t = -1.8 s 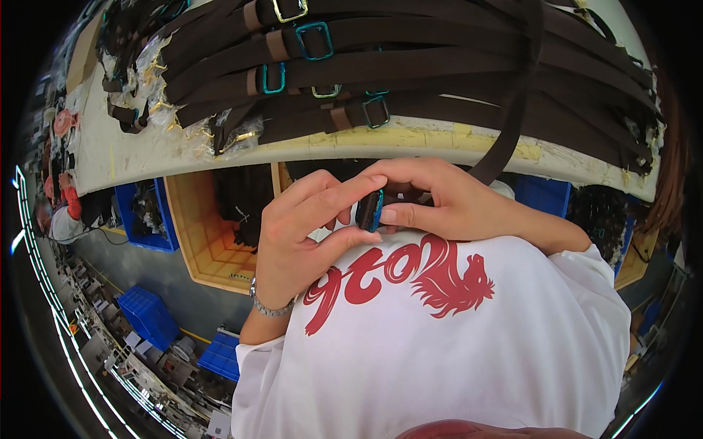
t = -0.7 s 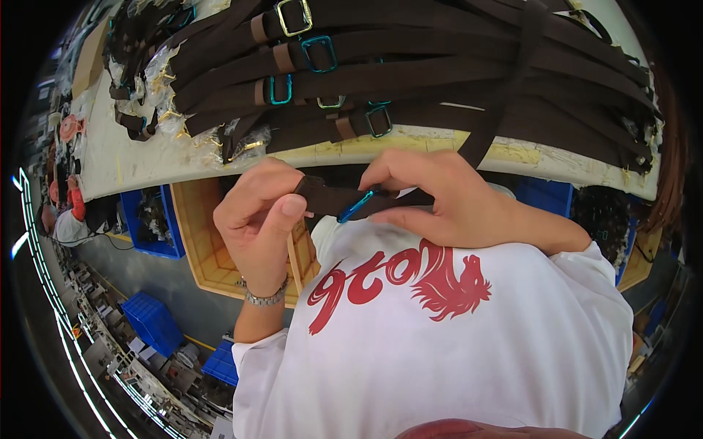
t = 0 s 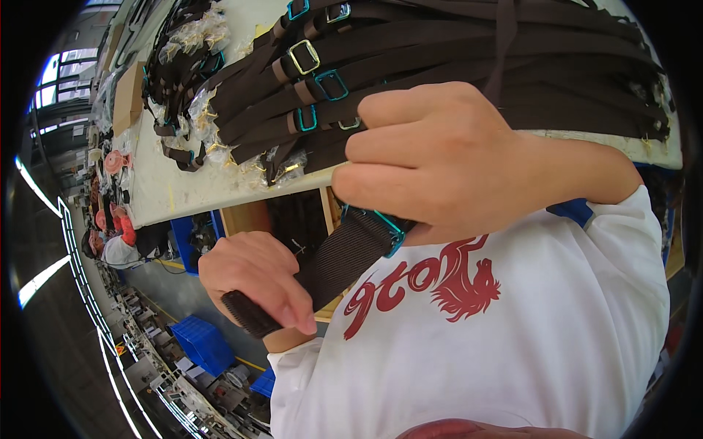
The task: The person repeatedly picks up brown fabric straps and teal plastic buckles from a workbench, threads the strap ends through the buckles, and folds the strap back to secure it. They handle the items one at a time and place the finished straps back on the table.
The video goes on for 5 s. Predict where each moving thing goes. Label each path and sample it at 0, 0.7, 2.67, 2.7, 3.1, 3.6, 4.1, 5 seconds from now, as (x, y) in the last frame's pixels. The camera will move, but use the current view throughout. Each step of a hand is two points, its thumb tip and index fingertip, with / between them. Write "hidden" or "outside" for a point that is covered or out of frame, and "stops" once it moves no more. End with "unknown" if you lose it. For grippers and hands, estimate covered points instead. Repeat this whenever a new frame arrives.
long brown fabric strap: (343, 255) (414, 205) (417, 204) (417, 201) (410, 205) (422, 216) (425, 218) (381, 213)
teal buckle on short brown strap: (379, 228) (392, 219) (386, 215) (384, 212) (378, 221) (394, 230) (396, 235) (358, 251)
left hand: (308, 308)/(302, 296) (369, 226)/(368, 227) (378, 223)/(383, 231) (376, 220)/(381, 227) (373, 228)/(376, 231) (391, 232)/(393, 232) (392, 238)/(397, 235) (322, 229)/(331, 222)
right hand: (394, 206)/(370, 184) (402, 220)/(397, 215) (399, 236)/(384, 197) (396, 233)/(383, 193) (394, 237)/(379, 200) (410, 247)/(392, 212) (413, 256)/(393, 218) (403, 231)/(384, 200)

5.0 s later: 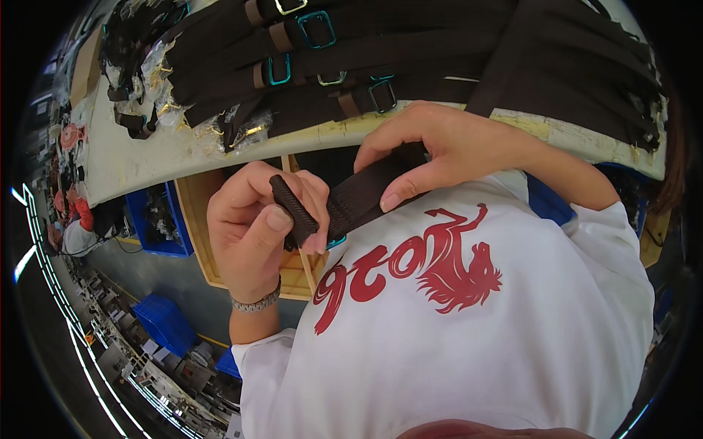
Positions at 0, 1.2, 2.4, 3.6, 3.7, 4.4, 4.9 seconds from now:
long brown fabric strap: (365, 192) (402, 96) (401, 88) (388, 91) (392, 89) (328, 173) (345, 201)
teal buckle on short brown strap: (336, 239) (380, 205) hidden hidden hidden (408, 217) (375, 187)
left hand: (293, 216)/(303, 204) (391, 164)/(387, 165) (375, 144)/(369, 137) (365, 134)/(359, 139) (364, 123)/(358, 130) (321, 217)/(303, 198) (270, 217)/(310, 232)
right hand: (388, 213)/(364, 174) (395, 53)/(354, 63) (355, 122)/(362, 124) (368, 81)/(355, 140) (366, 86)/(345, 136) (323, 211)/(351, 239) (363, 216)/(356, 171)

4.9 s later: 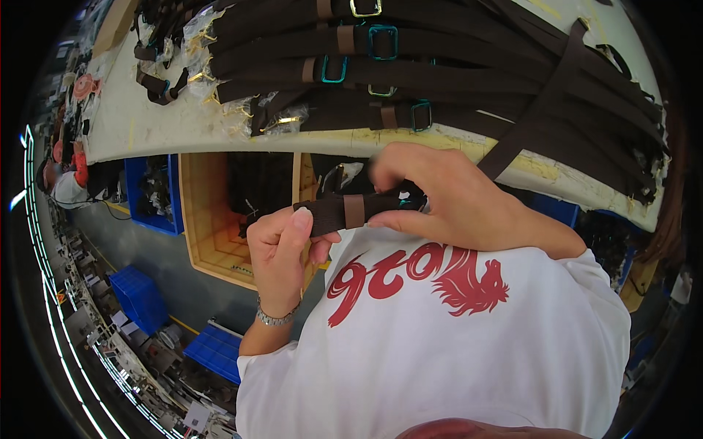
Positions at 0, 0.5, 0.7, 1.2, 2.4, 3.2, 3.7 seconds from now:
long brown fabric strap: (373, 206) (388, 211) (389, 219) (417, 231) (464, 218) (493, 212) (527, 220)
teal buckle on short brown strap: (404, 199) (415, 200) hidden hidden (421, 243) (450, 233) (500, 216)
left hand: (296, 209)/(330, 231) (281, 203)/(319, 198) (326, 196)/(342, 212) (341, 224)/(336, 220) (417, 273)/(422, 198) (399, 255)/(388, 220) (406, 221)/(393, 212)
right hand: (387, 224)/(390, 180) (395, 222)/(397, 204) (395, 229)/(396, 215) (430, 267)/(435, 249) (416, 237)/(438, 260) (483, 254)/(484, 224) (471, 253)/(470, 241)

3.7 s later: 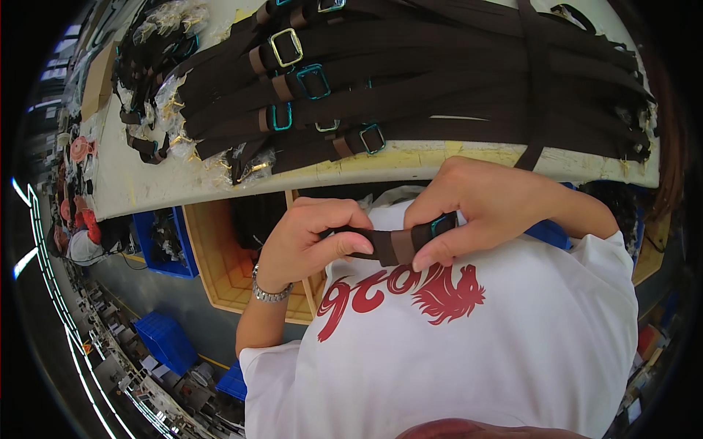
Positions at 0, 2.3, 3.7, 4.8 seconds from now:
long brown fabric strap: (420, 238) (390, 7) stops
teal buckle on short brown strap: (442, 225) (285, 9) stops
teal buckle on short brown strap: hidden (56, 171) (345, 176) (363, 200)
long brown fabric strap: hidden hidden (376, 136) (385, 149)
left hand: (367, 242)/(357, 235) (65, 185)/(65, 177) (346, 202)/(330, 155) (370, 222)/(359, 172)

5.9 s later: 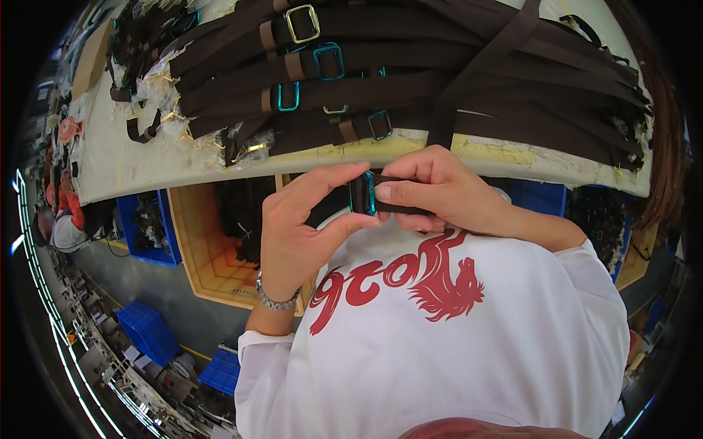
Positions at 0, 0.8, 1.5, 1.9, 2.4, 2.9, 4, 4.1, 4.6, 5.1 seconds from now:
teal buckle on short brown strap: (364, 193) (372, 226) (362, 221) (365, 204) (342, 202) (347, 209) (351, 254) (353, 254) (358, 261) (334, 243)
long brown fabric strap: (404, 194) (408, 225) (399, 221) (403, 209) (385, 189) (292, 242) (376, 235) (376, 235) (385, 237) (368, 227)
left hand: (368, 221)/(358, 170) (375, 251)/(368, 201) (366, 249)/(357, 198) (375, 234)/(363, 184) (333, 212)/(324, 200) (155, 257)/(168, 234) (328, 260)/(326, 257) (330, 260)/(330, 259) (344, 272)/(338, 273) (323, 253)/(328, 263)
right hand: (379, 189)/(388, 219) (384, 225)/(386, 246) (378, 225)/(386, 244) (378, 207)/(386, 226) (345, 203)/(347, 168) (353, 212)/(342, 185) (364, 258)/(358, 238) (363, 259)/(359, 239) (369, 260)/(368, 244) (354, 263)/(330, 219)

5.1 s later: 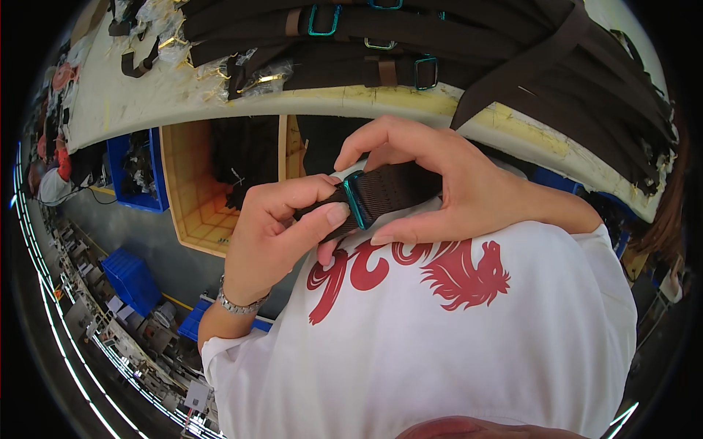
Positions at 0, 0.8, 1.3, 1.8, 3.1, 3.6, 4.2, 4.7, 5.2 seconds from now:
teal buckle on short brown strap: (356, 201) (367, 200) (372, 197) (373, 192) (384, 204) (374, 207) (370, 203) (349, 231) (281, 297)
long brown fabric strap: (400, 187) (408, 186) (409, 181) (411, 176) (422, 190) (417, 194) (406, 183) (365, 181) (299, 246)
left hand: (339, 211)/(343, 223) (353, 204)/(367, 213) (369, 210)/(372, 227) (363, 205)/(370, 212) (367, 195)/(377, 206) (364, 218)/(369, 215) (342, 192)/(344, 165) (359, 185)/(358, 167) (184, 330)/(201, 306)
right hand: (379, 229)/(357, 171) (391, 232)/(360, 177) (395, 224)/(365, 177) (396, 220)/(366, 168) (402, 230)/(377, 179) (396, 236)/(370, 183) (390, 229)/(367, 180) (377, 256)/(356, 220) (367, 217)/(343, 196)

